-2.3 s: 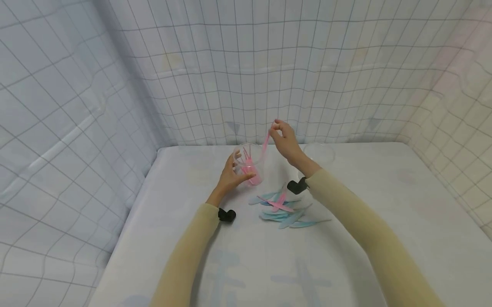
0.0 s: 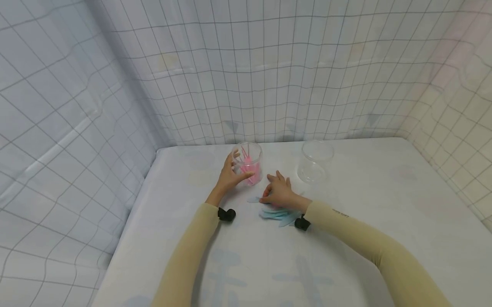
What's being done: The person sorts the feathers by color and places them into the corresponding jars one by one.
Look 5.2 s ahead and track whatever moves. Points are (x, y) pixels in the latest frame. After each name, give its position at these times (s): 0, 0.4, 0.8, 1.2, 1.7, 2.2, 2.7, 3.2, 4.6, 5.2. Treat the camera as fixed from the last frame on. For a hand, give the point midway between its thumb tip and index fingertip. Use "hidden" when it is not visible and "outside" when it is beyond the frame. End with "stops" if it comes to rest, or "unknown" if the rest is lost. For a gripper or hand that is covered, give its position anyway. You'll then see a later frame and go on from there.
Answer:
pink feather: (279, 205) (278, 205) (275, 197) (273, 164) (253, 141) hidden hidden hidden hidden hidden
pink feather: (279, 199) (279, 199) (279, 199) (279, 199) (279, 199) (279, 199) (279, 199) (279, 199) (284, 193) (261, 150)
right hand: (254, 201) (256, 198) (255, 189) (254, 148) (244, 123) (249, 136) (268, 168) (274, 185) (267, 179) (256, 133)

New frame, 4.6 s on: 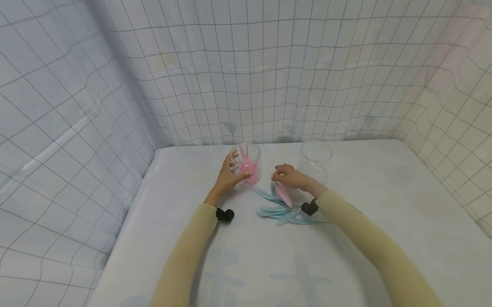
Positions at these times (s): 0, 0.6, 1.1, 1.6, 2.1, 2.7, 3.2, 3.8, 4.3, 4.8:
pink feather: (283, 194) (261, 150) (251, 146) hidden hidden hidden hidden hidden hidden hidden
left hand: (236, 161) (236, 161) (235, 161) (235, 161) (236, 162) (235, 161) (235, 161) (235, 161) (235, 161) (225, 148)
right hand: (266, 180) (255, 134) (248, 131) (251, 140) (267, 138) (299, 132) (312, 150) (307, 159) stops

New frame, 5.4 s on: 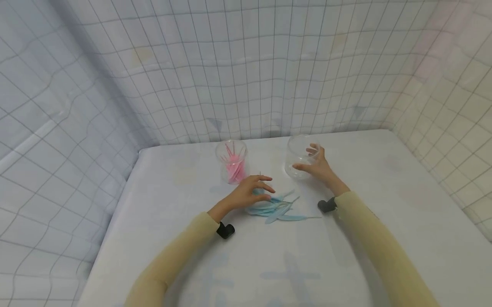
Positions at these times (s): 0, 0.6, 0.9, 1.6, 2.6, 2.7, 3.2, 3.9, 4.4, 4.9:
light blue feather: (257, 193) (259, 194) (260, 195) hidden (299, 137) (296, 144) hidden hidden hidden hidden
left hand: (263, 197) (261, 202) (262, 201) (278, 154) (293, 118) (291, 122) (267, 152) (253, 174) (257, 176) (264, 168)

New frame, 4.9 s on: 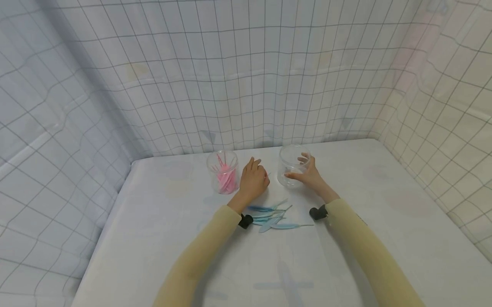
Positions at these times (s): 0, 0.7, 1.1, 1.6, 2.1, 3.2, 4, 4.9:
light blue feather: (260, 189) (286, 152) (292, 150) hidden hidden hidden hidden hidden
light blue feather: (262, 208) (262, 208) (262, 208) (262, 208) (262, 208) (265, 205) (290, 141) (291, 163)
left hand: (257, 176) (279, 140) (284, 140) (266, 164) (272, 200) (274, 196) (282, 125) (266, 166)

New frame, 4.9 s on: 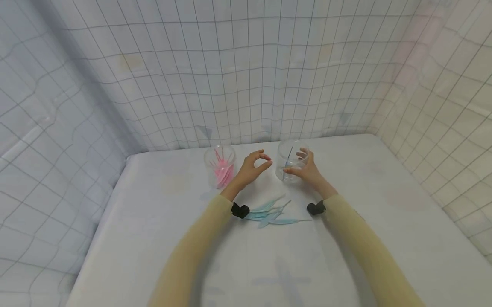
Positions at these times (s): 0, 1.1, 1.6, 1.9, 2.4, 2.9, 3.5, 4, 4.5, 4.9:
light blue feather: hidden hidden (263, 216) (264, 208) (271, 159) (289, 142) hidden hidden hidden hidden
left hand: (263, 162) (269, 210) (269, 212) (269, 202) (274, 143) (285, 126) (266, 162) (271, 191) (269, 198) (268, 192)

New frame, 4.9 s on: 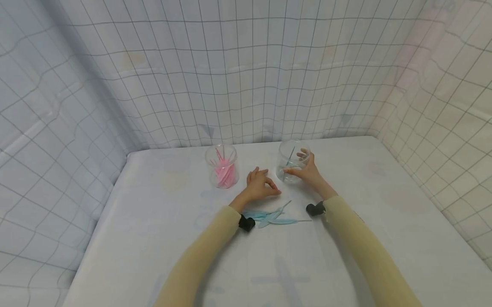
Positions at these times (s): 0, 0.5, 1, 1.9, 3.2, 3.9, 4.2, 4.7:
light blue feather: (266, 200) (268, 179) (288, 140) hidden hidden hidden hidden hidden
light blue feather: (270, 218) (270, 218) (270, 218) (270, 218) (272, 215) (270, 201) (279, 168) (293, 146)
left hand: (270, 192) (273, 168) (285, 123) (278, 153) (267, 215) (273, 190) (282, 154) (293, 129)

